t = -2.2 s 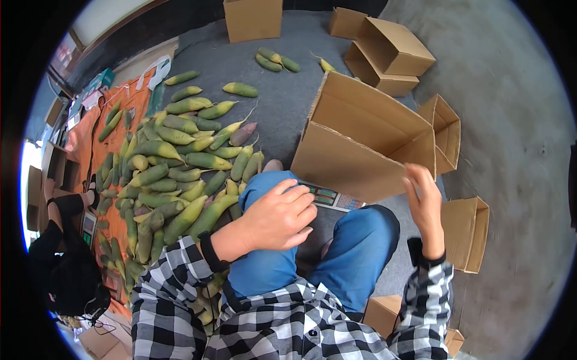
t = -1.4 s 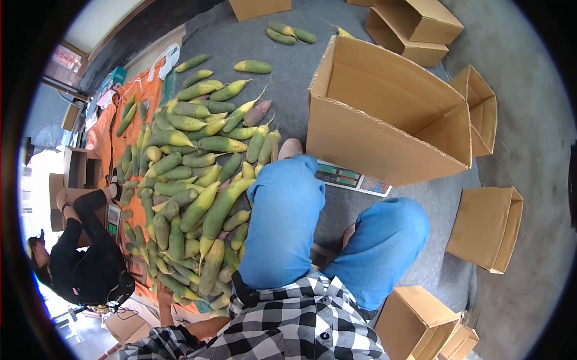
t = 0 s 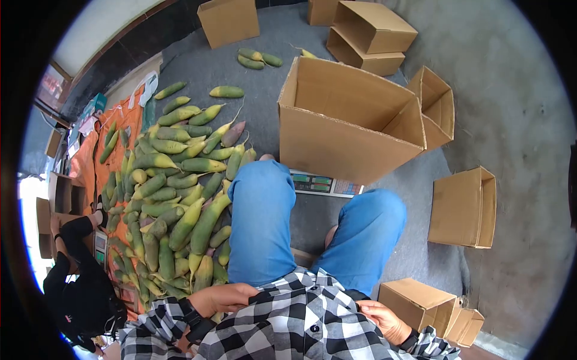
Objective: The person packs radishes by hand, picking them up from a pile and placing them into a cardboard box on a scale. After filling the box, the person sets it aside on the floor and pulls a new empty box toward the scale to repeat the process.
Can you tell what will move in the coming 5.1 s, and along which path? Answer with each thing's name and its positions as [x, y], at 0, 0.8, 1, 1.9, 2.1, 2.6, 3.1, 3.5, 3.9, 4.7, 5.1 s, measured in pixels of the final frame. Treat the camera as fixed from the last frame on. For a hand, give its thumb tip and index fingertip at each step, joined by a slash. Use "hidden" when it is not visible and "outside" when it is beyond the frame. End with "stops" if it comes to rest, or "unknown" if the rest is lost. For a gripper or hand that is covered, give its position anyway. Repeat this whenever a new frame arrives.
green radish: hidden hidden hidden [141, 232] [136, 208] [305, 130] [388, 102] [322, 124] [327, 141] [335, 140] [335, 140]
left hand: [254, 302]/[265, 305] [179, 219]/[159, 196] [136, 230]/[122, 222] [149, 235]/[134, 229] [131, 217]/[114, 205] [250, 139]/[249, 86] [298, 209]/[302, 176] [292, 206]/[293, 176] [294, 206]/[294, 172] [306, 210]/[307, 183] [228, 168]/[218, 151]
right hand: [363, 310]/[349, 307] [373, 298]/[368, 283] [396, 341]/[383, 325] [375, 159]/[375, 154] [346, 157]/[345, 147] [378, 176]/[404, 114] [418, 123]/[412, 94] [341, 128]/[340, 114] [346, 143]/[342, 130] [369, 152]/[369, 142] [369, 149]/[377, 136]

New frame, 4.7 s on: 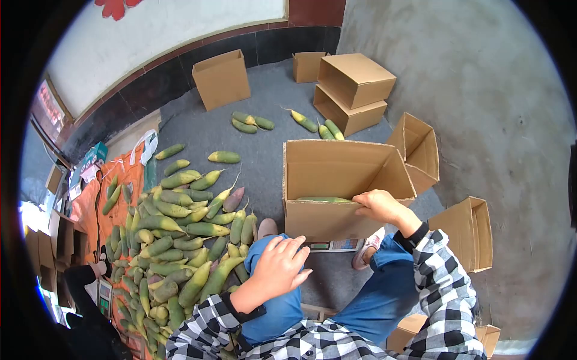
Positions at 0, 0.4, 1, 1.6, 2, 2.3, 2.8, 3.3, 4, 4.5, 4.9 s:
green and yellow radish: [195, 283] [195, 283] [195, 283] [200, 276] [183, 272] [230, 167] [344, 190] [335, 200] [323, 213] stops
long curved green radish: [218, 277] [218, 277] [218, 277] [218, 277] [218, 277] [218, 277] [218, 277] [218, 277] [230, 270] [199, 243] [304, 143]
left hand: [307, 273]/[306, 251] [237, 239]/[226, 224] [208, 287]/[199, 280] [204, 283]/[195, 270] [187, 272]/[168, 262] [224, 183]/[206, 150] [340, 197]/[343, 187] [257, 171]/[256, 162] [232, 284]/[220, 274] [202, 248]/[186, 234] [326, 170]/[316, 142]
right hand: [358, 214]/[358, 205] [358, 213]/[364, 200] [360, 212]/[364, 202] [368, 218]/[375, 193] [370, 225]/[371, 199] [367, 220]/[365, 199] [363, 221]/[363, 216] [366, 225]/[366, 221] [364, 217]/[367, 206] [407, 223]/[408, 200] [381, 213]/[384, 205]

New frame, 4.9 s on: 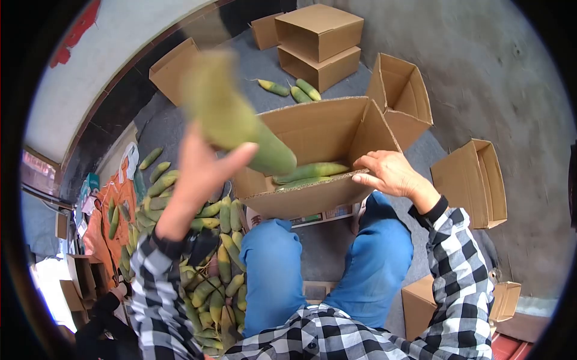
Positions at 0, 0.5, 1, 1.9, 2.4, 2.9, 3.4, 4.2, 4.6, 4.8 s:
long curved green radish: [236, 117] [305, 169] [305, 169] [305, 169] [305, 169] hidden hidden hidden hidden hidden
thick green radish: hidden hidden [174, 294] [167, 224] [318, 168] stops
long green radish: hidden hidden hidden hidden hidden hidden hidden [193, 258] [208, 254] [210, 258]
left hand: [249, 146]/[234, 115] [256, 130]/[257, 104] [187, 301]/[174, 294] [154, 242]/[144, 229] [261, 151]/[249, 131] [231, 287]/[223, 279] [233, 270]/[228, 263] [192, 275]/[177, 268] [215, 275]/[202, 270] [219, 276]/[213, 273]

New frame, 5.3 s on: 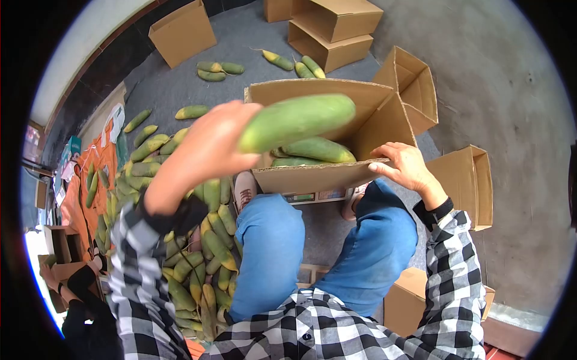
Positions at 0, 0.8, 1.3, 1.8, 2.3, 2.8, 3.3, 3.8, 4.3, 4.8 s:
long green radish: [296, 122] [324, 167] [324, 167] [324, 167] [324, 167] [324, 167] [324, 167] [324, 167] [324, 167] hidden
green radish with pale yellow tip: [211, 186] [211, 186] [214, 179] [148, 145] [293, 153] stops
green radish with yellow tip: [215, 249] [215, 249] [215, 249] [215, 249] [215, 249] [215, 249] [218, 248] [187, 124] [332, 134] [332, 134]
left hand: [251, 152]/[257, 115] [200, 217]/[193, 212] [221, 192]/[205, 187] [189, 159]/[163, 133] [227, 123]/[221, 102] [215, 253]/[204, 249] [221, 240]/[207, 237] [183, 140]/[148, 91] [259, 124]/[251, 104] [201, 250]/[187, 236]

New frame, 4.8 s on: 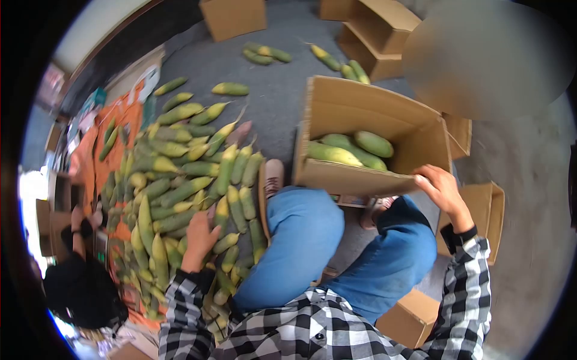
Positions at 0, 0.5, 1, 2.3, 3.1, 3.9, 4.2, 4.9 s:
cardboard box with radishes: [408, 318] [408, 318] [408, 318] [408, 318] [408, 318] [408, 318] [436, 331] [426, 328]
green radish with yellow tip: [221, 216] [221, 216] [221, 216] [312, 106] [375, 157] stops
left hand: [219, 228]/[207, 211] [205, 214]/[187, 198] [219, 208]/[206, 197] [309, 143]/[314, 104] [287, 238]/[273, 199] [278, 217]/[255, 181] [292, 211]/[272, 176] [289, 218]/[292, 183]
right hand: [416, 178]/[418, 177] [435, 186]/[436, 154] [436, 254]/[467, 207] [410, 255]/[419, 234] [413, 255]/[421, 235] [395, 300]/[404, 286] [405, 302]/[412, 295] [410, 294]/[419, 294]

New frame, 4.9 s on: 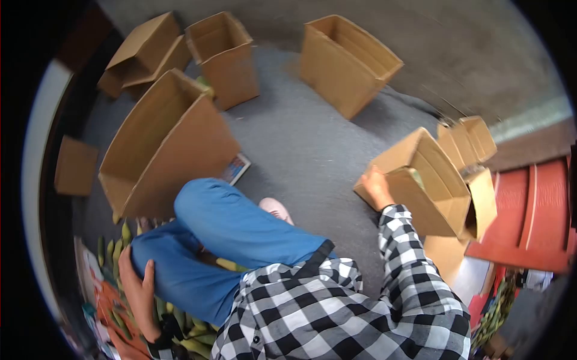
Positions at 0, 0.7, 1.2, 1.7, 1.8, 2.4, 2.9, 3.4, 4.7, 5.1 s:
open cardboard box: [167, 148] [167, 148] [172, 154] [278, 162] [342, 186] [385, 205] [385, 205] [385, 205] [385, 205] hidden
open cardboard box: [348, 66] [348, 66] [348, 66] [348, 66] [348, 66] [348, 66] [356, 58] [331, 109] [115, 178] [78, 263]
cardboard box with radishes: [417, 184] [440, 170] [440, 170] [440, 170] [440, 170] [440, 170] hidden hidden hidden hidden
left hand: [146, 264]/[128, 248] [106, 210]/[111, 225] [121, 208]/[126, 207] [192, 163]/[197, 162] [285, 170]/[283, 168] [165, 237]/[153, 228] [159, 276]/[140, 262] [154, 272]/[136, 260] [150, 270]/[127, 258] [157, 274]/[130, 261]
right hand: [363, 176]/[375, 166] [208, 73]/[228, 71] [210, 93]/[215, 89] [356, 167]/[366, 175] [394, 216]/[397, 220] [375, 149]/[390, 153] [374, 78]/[385, 66] [358, 126]/[357, 113] [126, 164]/[116, 153] outside

